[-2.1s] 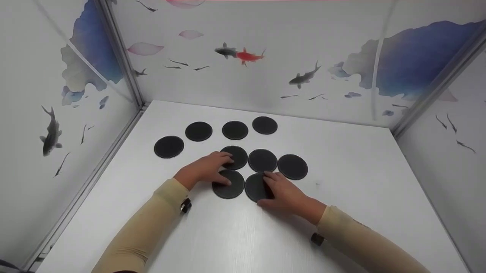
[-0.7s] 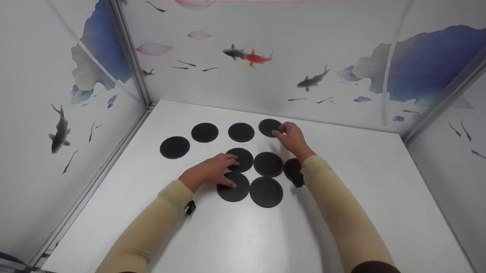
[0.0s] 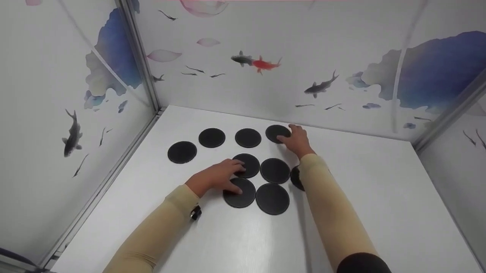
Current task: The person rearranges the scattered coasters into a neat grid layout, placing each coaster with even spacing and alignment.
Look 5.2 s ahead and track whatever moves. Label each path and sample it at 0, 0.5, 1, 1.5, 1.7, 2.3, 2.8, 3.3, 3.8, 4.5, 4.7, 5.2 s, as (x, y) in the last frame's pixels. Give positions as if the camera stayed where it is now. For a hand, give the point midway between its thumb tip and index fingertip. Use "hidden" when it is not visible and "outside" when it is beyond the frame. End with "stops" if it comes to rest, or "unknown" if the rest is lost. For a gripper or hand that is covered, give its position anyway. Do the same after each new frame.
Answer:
black round coaster: (278, 133) (278, 133) (277, 132) (278, 133) (277, 134) (279, 135) (284, 138) (287, 150) (296, 162) (305, 173) (306, 176) (305, 187)
right hand: (288, 132) (285, 132) (281, 133) (280, 135) (281, 137) (284, 139) (288, 142) (292, 153) (300, 164) (310, 174) (309, 178) (309, 189)

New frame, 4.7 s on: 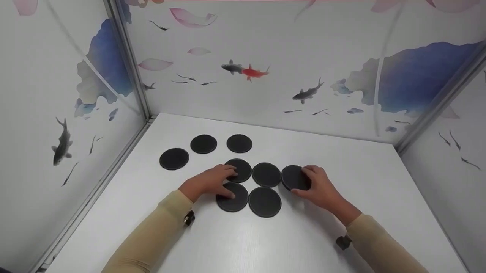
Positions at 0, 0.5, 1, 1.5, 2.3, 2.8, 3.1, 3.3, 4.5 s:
black round coaster: (296, 178) (296, 190) (296, 197) (296, 203) (298, 207) stops
right hand: (300, 180) (299, 191) (299, 199) (300, 204) (301, 208) stops

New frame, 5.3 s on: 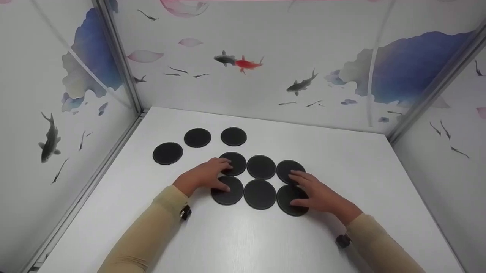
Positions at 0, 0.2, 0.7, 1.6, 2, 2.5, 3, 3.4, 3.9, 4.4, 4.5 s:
black round coaster: (168, 153) (168, 153) (168, 153) (168, 153) (168, 153) (169, 152) (173, 157) (174, 158) (178, 160) (193, 164) (195, 166)
left hand: (235, 179) (235, 179) (235, 179) (235, 176) (211, 156) (175, 151) (178, 158) (177, 160) (182, 163) (197, 168) (199, 169)

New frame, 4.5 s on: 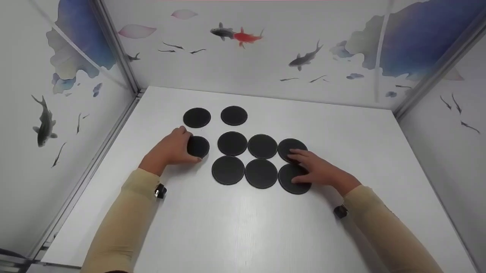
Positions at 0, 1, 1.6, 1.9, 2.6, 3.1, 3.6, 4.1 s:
black round coaster: (195, 147) (213, 170) (220, 188) (223, 194) (224, 201) stops
left hand: (200, 150) (218, 171) (227, 187) (230, 193) (231, 201) stops

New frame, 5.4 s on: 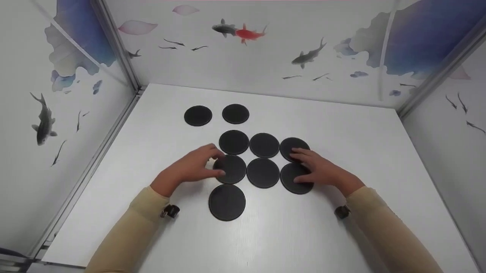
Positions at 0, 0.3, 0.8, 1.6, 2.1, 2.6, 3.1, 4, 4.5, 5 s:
black round coaster: (198, 116) (198, 116) (199, 115) (199, 115) (199, 115) (200, 117) (199, 118) (207, 119) (220, 125) (231, 134)
left hand: (228, 166) (215, 138) (206, 113) (205, 113) (205, 117) (205, 117) (205, 118) (213, 121) (226, 126) (237, 134)

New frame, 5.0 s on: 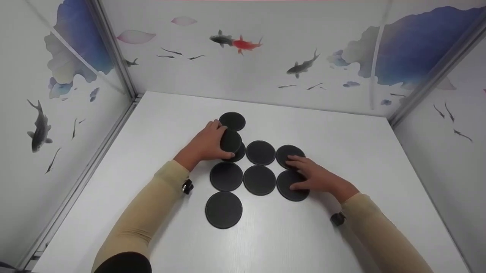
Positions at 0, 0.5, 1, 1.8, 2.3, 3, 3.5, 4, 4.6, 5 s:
black round coaster: (228, 141) (237, 150) (242, 157) (253, 173) (258, 185) (262, 201) (261, 207) (261, 211) stops
left hand: (234, 142) (243, 151) (248, 157) (259, 173) (265, 186) (268, 198) (268, 206) (268, 211) stops

